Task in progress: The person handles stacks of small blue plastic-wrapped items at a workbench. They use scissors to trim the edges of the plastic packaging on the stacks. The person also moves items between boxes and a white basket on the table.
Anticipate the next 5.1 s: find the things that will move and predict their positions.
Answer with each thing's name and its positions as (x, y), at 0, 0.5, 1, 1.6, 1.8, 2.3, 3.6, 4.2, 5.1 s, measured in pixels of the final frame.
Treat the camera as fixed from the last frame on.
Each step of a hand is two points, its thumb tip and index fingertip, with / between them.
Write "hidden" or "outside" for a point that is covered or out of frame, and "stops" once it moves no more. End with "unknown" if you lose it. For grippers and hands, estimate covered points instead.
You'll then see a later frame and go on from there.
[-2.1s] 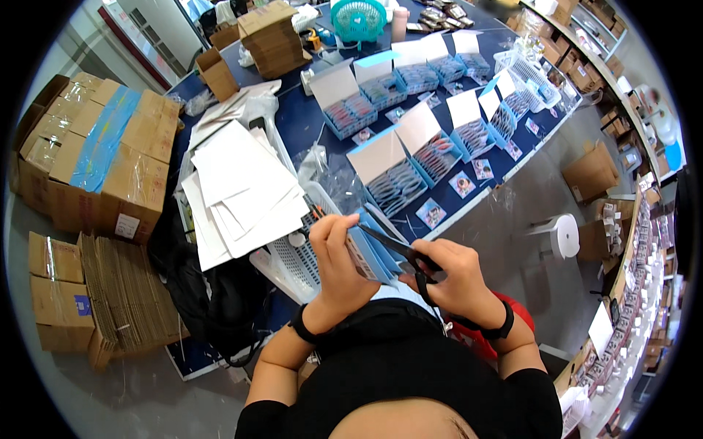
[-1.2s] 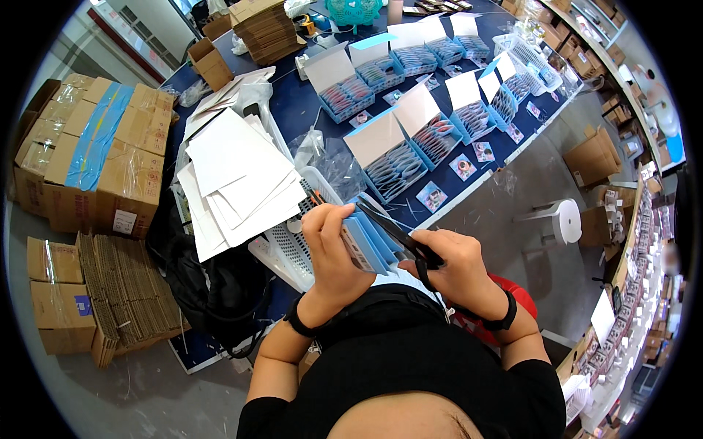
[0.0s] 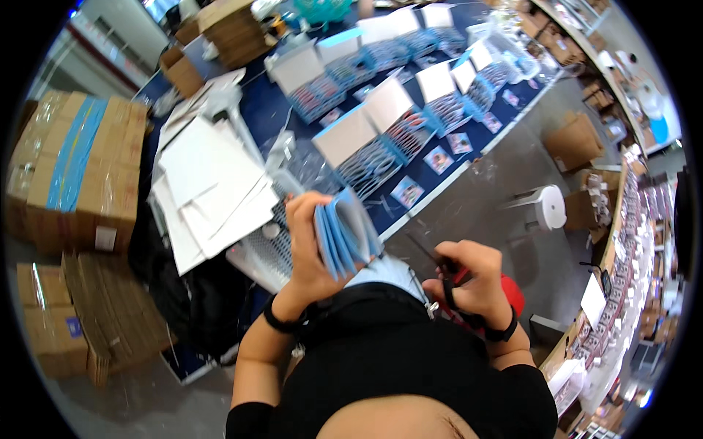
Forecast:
black scissors: (439, 264) (386, 283) (379, 264) (381, 259) (378, 256) (376, 251) (382, 247) (380, 244) (388, 245)
stack of blue plastic packets: (345, 233) (321, 234) (312, 228) (314, 225) (313, 223) (317, 220) (342, 229) (351, 228) (354, 228)
left hand: (375, 254)/(328, 198) (357, 247)/(293, 201) (347, 228)/(276, 203) (340, 226)/(284, 201) (337, 225)/(283, 199) (332, 226)/(288, 199) (354, 231)/(311, 203) (364, 232)/(326, 207) (365, 233)/(329, 209)
right hand: (423, 282)/(434, 255) (394, 300)/(400, 267) (388, 286)/(393, 258) (383, 284)/(390, 254) (380, 281)/(387, 252) (383, 274)/(389, 247) (381, 272)/(388, 245) (381, 272)/(390, 239) (384, 270)/(393, 240)

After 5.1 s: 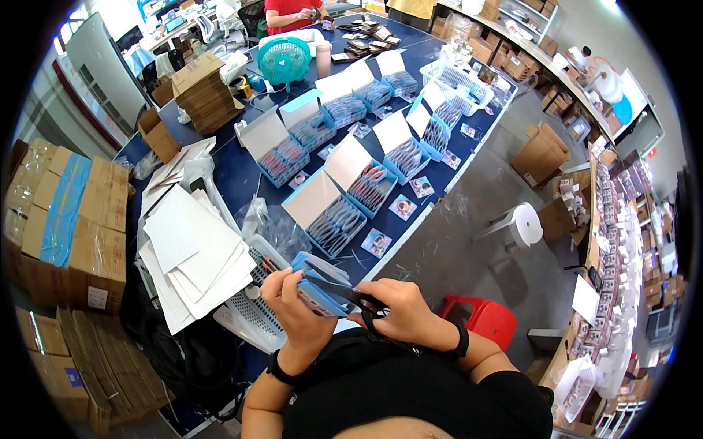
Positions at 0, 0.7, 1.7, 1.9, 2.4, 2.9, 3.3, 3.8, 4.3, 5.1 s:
black scissors: (355, 296) (357, 296) (348, 299) (354, 296) (358, 297) (359, 294) (360, 275) hidden hidden hidden
stack of blue plastic packets: (322, 285) (328, 291) (317, 287) (302, 284) (297, 284) (293, 288) (237, 300) (220, 312) (225, 308) hidden
left hand: (334, 288)/(297, 272) (337, 289)/(305, 277) (329, 291)/(293, 274) (320, 289)/(278, 267) (320, 289)/(275, 267) (319, 293)/(271, 272) (260, 305)/(212, 290) (245, 314)/(196, 303) (249, 308)/(200, 298) (247, 265)/(214, 246)
right hand: (355, 319)/(359, 291) (355, 318)/(357, 288) (347, 321)/(353, 296) (355, 319)/(360, 295) (360, 319)/(365, 294) (359, 317)/(366, 293) (350, 293)/(361, 276) (325, 285)/(325, 285) (317, 288)/(313, 281) (310, 293)/(309, 286)

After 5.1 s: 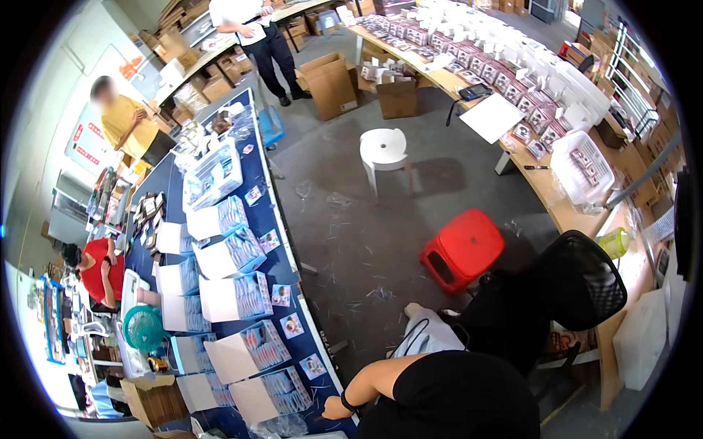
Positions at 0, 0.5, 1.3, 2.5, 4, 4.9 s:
black scissors: hidden (334, 363) (382, 288) (441, 239) (456, 228) (484, 207)
stack of blue plastic packets: hidden hidden hidden (272, 337) (302, 316) (297, 311)
left hand: outside (272, 358)/(223, 372) (299, 308)/(243, 323) (290, 327)/(244, 346) (331, 311)/(273, 315) (323, 305)/(271, 308)
right hand: (339, 414)/(333, 413) (359, 376)/(339, 383) (392, 307)/(378, 288) (442, 258)/(439, 237) (458, 250)/(464, 229) (473, 214)/(480, 198)

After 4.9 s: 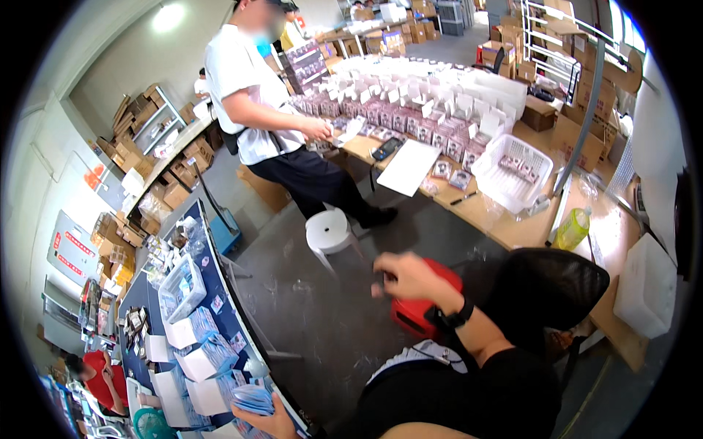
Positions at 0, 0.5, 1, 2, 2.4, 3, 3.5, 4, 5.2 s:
black scissors: (384, 279) (380, 277) (350, 354) (340, 360) (333, 364) (334, 361) (333, 357) (330, 354) (337, 353)
stack of blue plastic packets: (254, 399) (259, 384) (286, 343) (282, 352) (276, 359) (279, 358) (294, 357) (290, 354) (279, 367)
left hand: (274, 392)/(233, 400) (280, 380)/(234, 383) (306, 341)/(255, 335) (304, 347)/(252, 348) (295, 353)/(245, 356) (296, 357)/(249, 357) (310, 354)/(265, 355) (305, 353)/(262, 352) (301, 360)/(251, 366)
right hand: (374, 289)/(380, 271) (380, 300)/(383, 275) (368, 372)/(357, 348) (360, 377)/(347, 355) (354, 380)/(334, 358) (353, 378)/(338, 358) (350, 375)/(335, 354) (347, 377)/(332, 352) (355, 371)/(338, 352)

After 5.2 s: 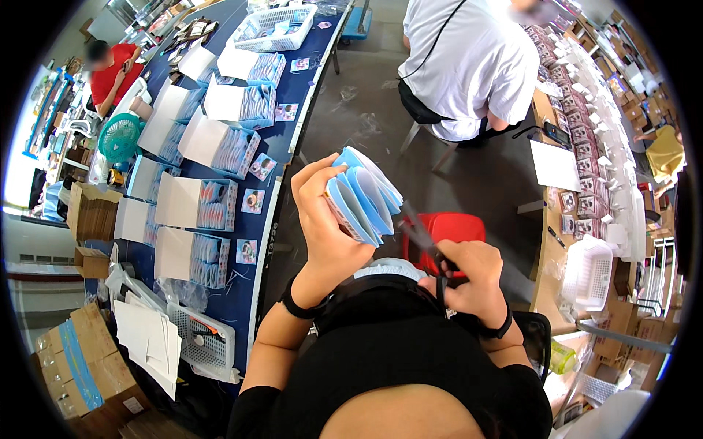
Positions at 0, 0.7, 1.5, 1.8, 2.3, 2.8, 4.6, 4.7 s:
black scissors: (429, 246) (412, 273) (412, 259) (433, 250) (418, 240) (404, 224) (390, 223) (390, 223)
stack of blue plastic packets: (362, 198) (337, 206) (336, 200) (338, 195) (355, 194) (354, 190) (326, 186) (326, 186)
left hand: (386, 212)/(337, 166) (378, 217)/(299, 177) (361, 207)/(298, 170) (350, 206)/(297, 168) (373, 218)/(330, 165) (380, 220)/(341, 167) (343, 193)/(294, 160) (343, 193)/(294, 159)
right hand: (420, 279)/(437, 249) (411, 294)/(418, 266) (414, 283)/(424, 257) (424, 279)/(437, 249) (415, 268)/(426, 242) (418, 249)/(418, 223) (391, 258)/(398, 225) (391, 258)/(398, 225)

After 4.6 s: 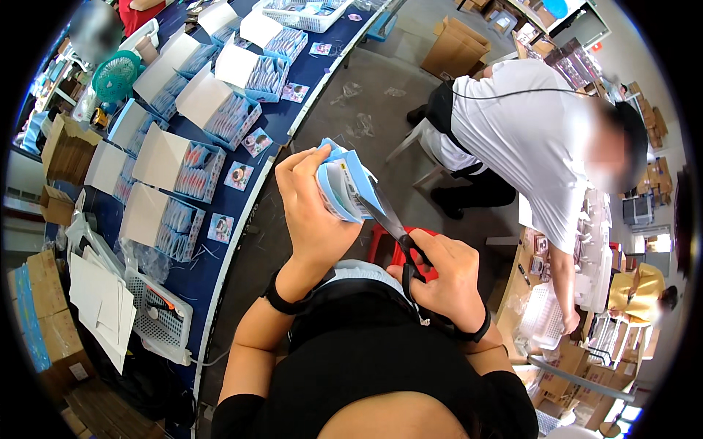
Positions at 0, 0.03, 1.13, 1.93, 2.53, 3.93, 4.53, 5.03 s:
stack of blue plastic packets: (348, 182) (348, 182) (337, 186) (342, 187) hidden (340, 191) (341, 194) (349, 209)

